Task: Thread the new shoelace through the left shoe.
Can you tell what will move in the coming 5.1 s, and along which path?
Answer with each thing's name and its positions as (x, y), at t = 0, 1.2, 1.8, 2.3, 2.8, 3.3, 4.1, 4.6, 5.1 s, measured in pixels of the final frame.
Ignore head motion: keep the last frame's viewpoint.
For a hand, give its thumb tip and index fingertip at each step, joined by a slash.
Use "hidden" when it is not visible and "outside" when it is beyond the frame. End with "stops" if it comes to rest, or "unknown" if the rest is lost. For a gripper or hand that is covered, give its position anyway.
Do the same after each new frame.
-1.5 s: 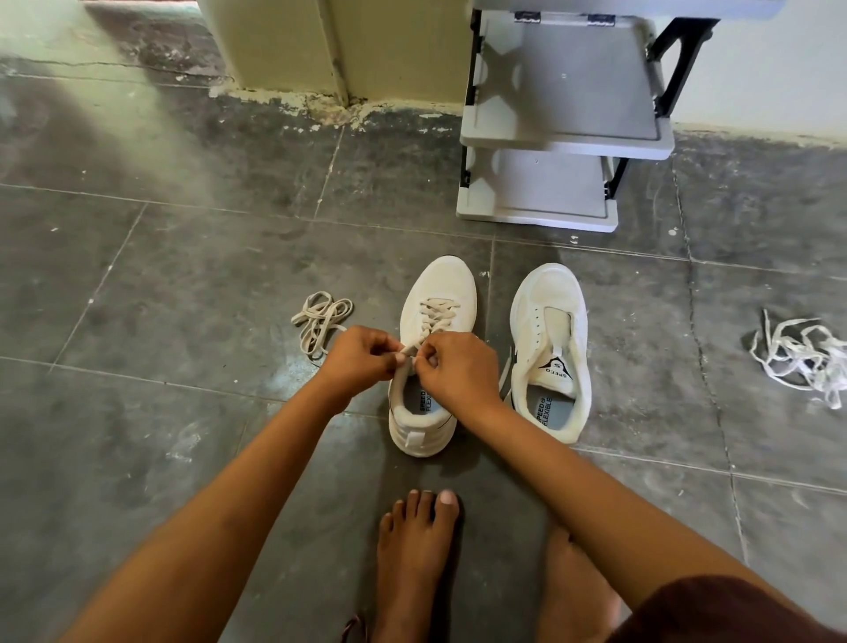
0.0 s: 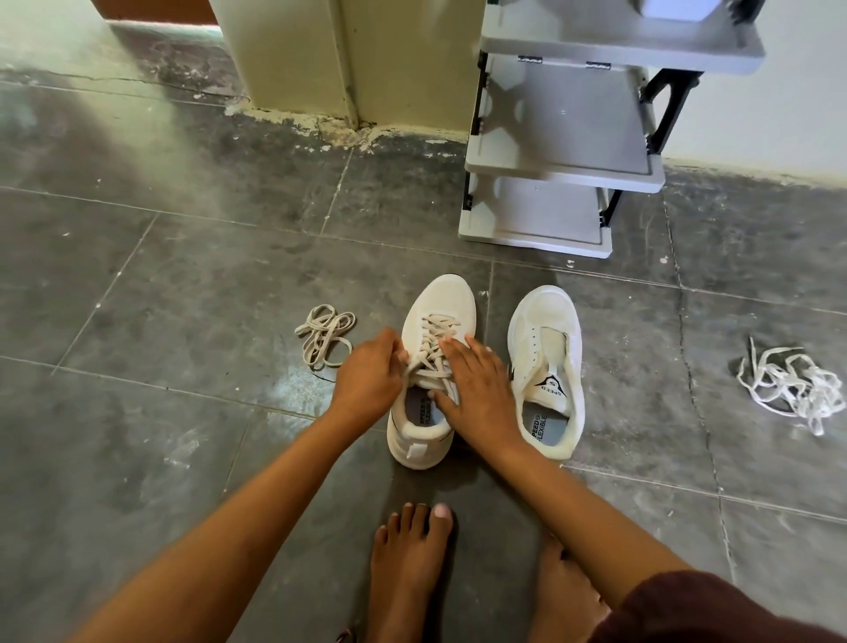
cream shoelace: (429, 355) (430, 351) (420, 341) (429, 351) (424, 351) (432, 339) (443, 329) stops
left hand: (398, 349)/(397, 353) (391, 345)/(404, 330) (348, 210)/(349, 213) (387, 311)/(384, 326) (365, 288)/(385, 307) (395, 208)/(407, 223) (450, 153)/(462, 138) (460, 143)/(468, 133) (443, 143)/(458, 136)
right hand: (430, 386)/(442, 335) (433, 384)/(444, 335) (433, 384)/(442, 336) (433, 389)/(451, 333) (434, 391)/(464, 366) (479, 296)/(470, 308) (481, 180)/(475, 174) (473, 149)/(469, 143) (471, 151)/(470, 161)

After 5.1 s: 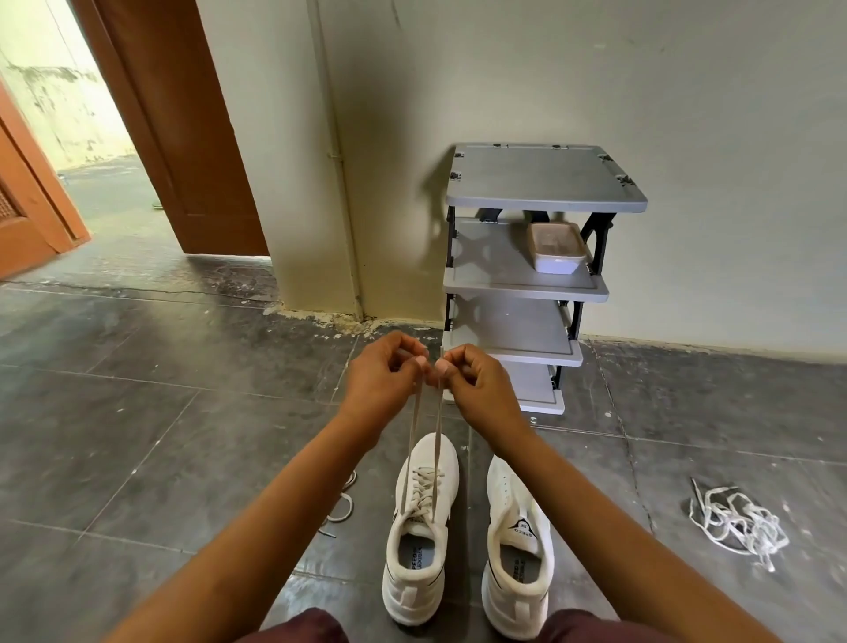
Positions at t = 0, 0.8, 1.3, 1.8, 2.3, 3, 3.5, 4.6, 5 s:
cream shoelace: (423, 468) (424, 481) (423, 485) (422, 485) (423, 488) (424, 486) (425, 488) (422, 497) (423, 499)
left hand: (418, 357)/(426, 355) (421, 432)/(417, 423) (425, 451)/(434, 445) (415, 452)/(421, 455) (429, 478)/(439, 471) (420, 456)/(425, 446) (421, 459)/(424, 454) (389, 502)/(392, 484) (388, 489)/(395, 489)
right hand: (434, 361)/(434, 367) (429, 436)/(435, 427) (430, 449)/(439, 446) (426, 453)/(437, 452) (440, 455)/(450, 454) (441, 458)/(444, 462) (439, 463)/(442, 469) (440, 510)/(433, 490) (442, 507)/(441, 505)

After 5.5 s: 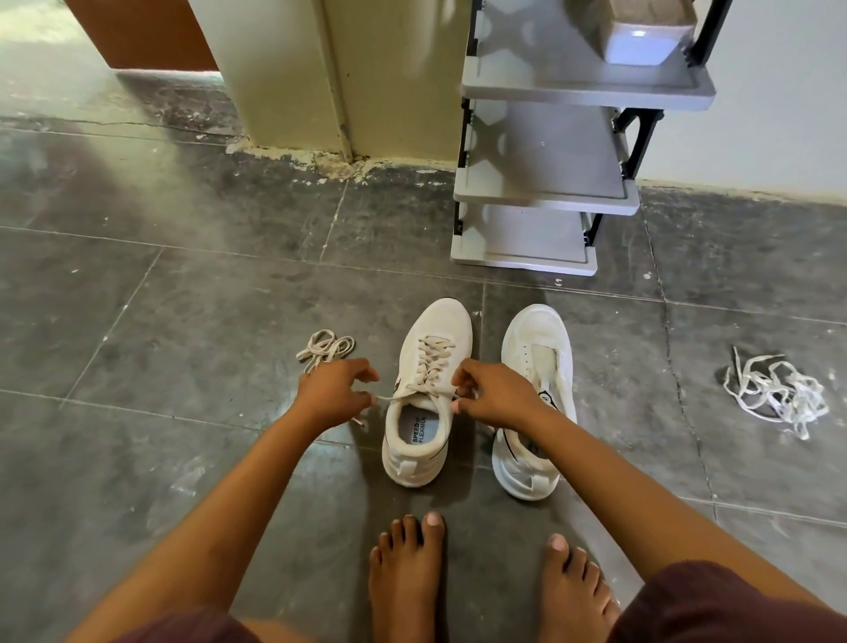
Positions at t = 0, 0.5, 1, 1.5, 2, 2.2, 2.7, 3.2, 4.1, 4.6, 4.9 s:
cream shoelace: (426, 379) (428, 379) (424, 370) (419, 365) (420, 363) (420, 362) (426, 361) (419, 368) (423, 364) (419, 367) (422, 375)
left hand: (375, 393)/(377, 376) (389, 382)/(383, 387) (393, 337)/(404, 352) (401, 363)/(416, 352) (406, 365)/(417, 356) (409, 365)/(414, 363) (413, 368)/(425, 363) (409, 357)/(412, 360) (431, 384)/(420, 361) (389, 355)/(378, 359) (373, 359)/(366, 366)
right hand: (456, 403)/(455, 386) (449, 386)/(453, 386) (447, 345)/(440, 365) (429, 364)/(412, 357) (409, 373)/(423, 356) (408, 372)/(423, 356) (419, 369)/(432, 370) (413, 382)/(431, 375) (432, 364)/(443, 366) (432, 370)/(452, 368) (448, 385)/(443, 374)

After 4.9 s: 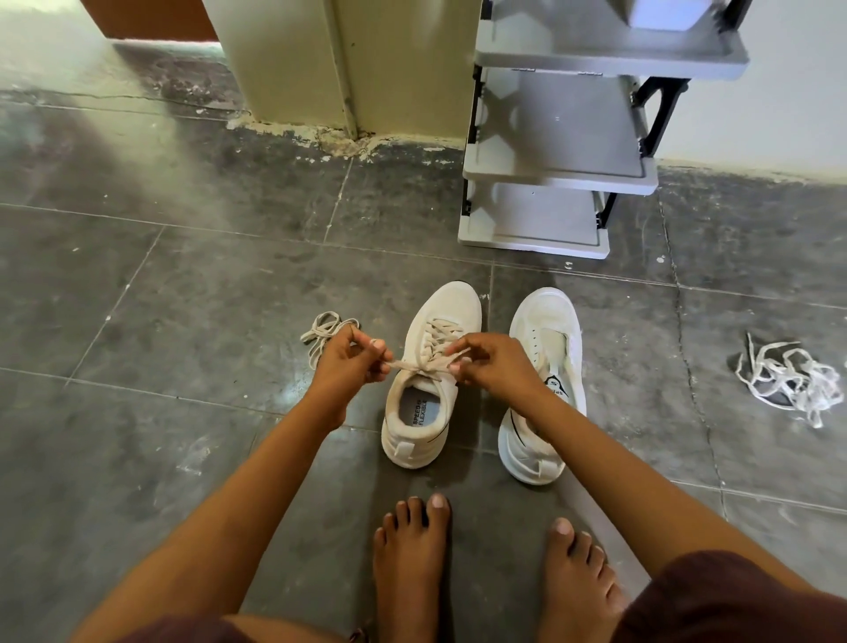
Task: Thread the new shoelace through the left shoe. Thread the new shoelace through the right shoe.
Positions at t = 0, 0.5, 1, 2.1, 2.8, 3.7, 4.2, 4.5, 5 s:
white left sneaker: (430, 374) (430, 374) (431, 375) (430, 375) (427, 353) stops
cream shoelace: (429, 358) (432, 358) (432, 361) (432, 362) (426, 336) (424, 342) stops
cream shoelace: (327, 334) (327, 334) (327, 334) (327, 334) (327, 334) (339, 350) (476, 189) (709, 124) (703, 180)
left hand: (379, 342)/(372, 349) (399, 360)/(395, 356) (382, 368)/(377, 374) (380, 369)/(376, 374) (406, 365)/(405, 352) (330, 350)/(325, 344) (468, 203)/(463, 195) (624, 131)/(624, 137) (650, 181)/(655, 196)
right hand: (455, 369)/(450, 357) (455, 365)/(455, 358) (468, 371)/(466, 367) (469, 371)/(467, 366) (437, 375)/(450, 354) (427, 333)/(428, 300) (531, 246)/(535, 207) (679, 138)/(692, 82) (646, 216)/(679, 182)

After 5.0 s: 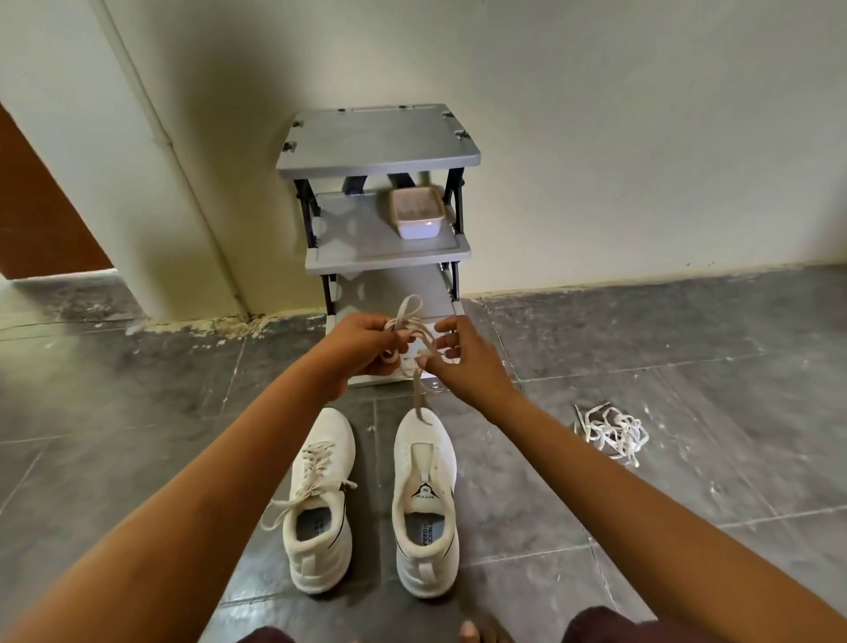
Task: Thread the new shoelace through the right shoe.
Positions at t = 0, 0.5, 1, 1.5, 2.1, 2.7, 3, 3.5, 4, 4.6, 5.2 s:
cream shoelace: (412, 337) (405, 359) (385, 358) (386, 393) (427, 386) (430, 435) (446, 455) (402, 449) (420, 435) (397, 406) (396, 423)
left hand: (406, 336)/(412, 343) (372, 330)/(375, 343) (363, 349)/(361, 325) (377, 323)/(397, 322) (348, 372)/(354, 363) (389, 395)/(395, 383) (352, 462)/(361, 456) (376, 453)/(386, 463) (374, 391)/(386, 388) (391, 331)/(408, 356) (384, 333)/(400, 340)
right hand: (415, 354)/(432, 329) (450, 340)/(441, 343) (496, 345)/(479, 339) (426, 369)/(436, 335) (464, 327)/(451, 338) (444, 373)/(447, 381) (492, 444)/(496, 439) (397, 442)/(390, 439) (399, 418)/(399, 422) (429, 313)/(417, 314) (416, 334)/(416, 337)

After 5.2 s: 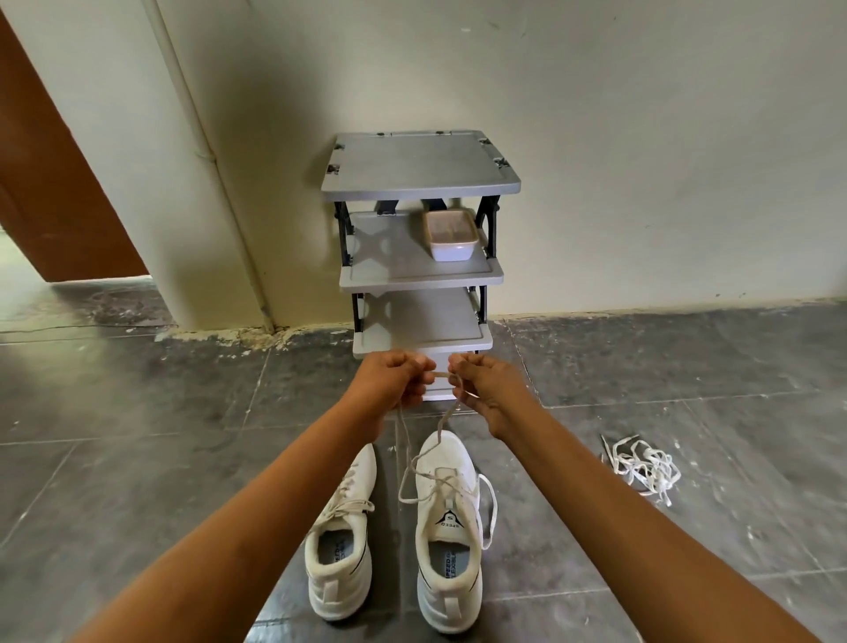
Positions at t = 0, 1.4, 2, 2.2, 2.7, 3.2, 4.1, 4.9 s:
cream shoelace: (433, 451) (425, 441) (429, 440) (426, 439) (439, 433) (452, 407) (398, 395) (419, 425)
left hand: (420, 356)/(435, 364) (428, 355)/(433, 355) (432, 352)/(435, 356) (427, 353)/(431, 358) (399, 334)/(413, 337) (286, 361)/(293, 350) (320, 375)/(329, 377) (359, 389)/(380, 400)
right hand: (451, 359)/(450, 362) (445, 350)/(445, 346) (437, 346)/(441, 346) (444, 352)/(430, 346) (419, 364)/(412, 392) (489, 406)/(486, 430) (492, 415)/(480, 431) (524, 391)/(529, 417)

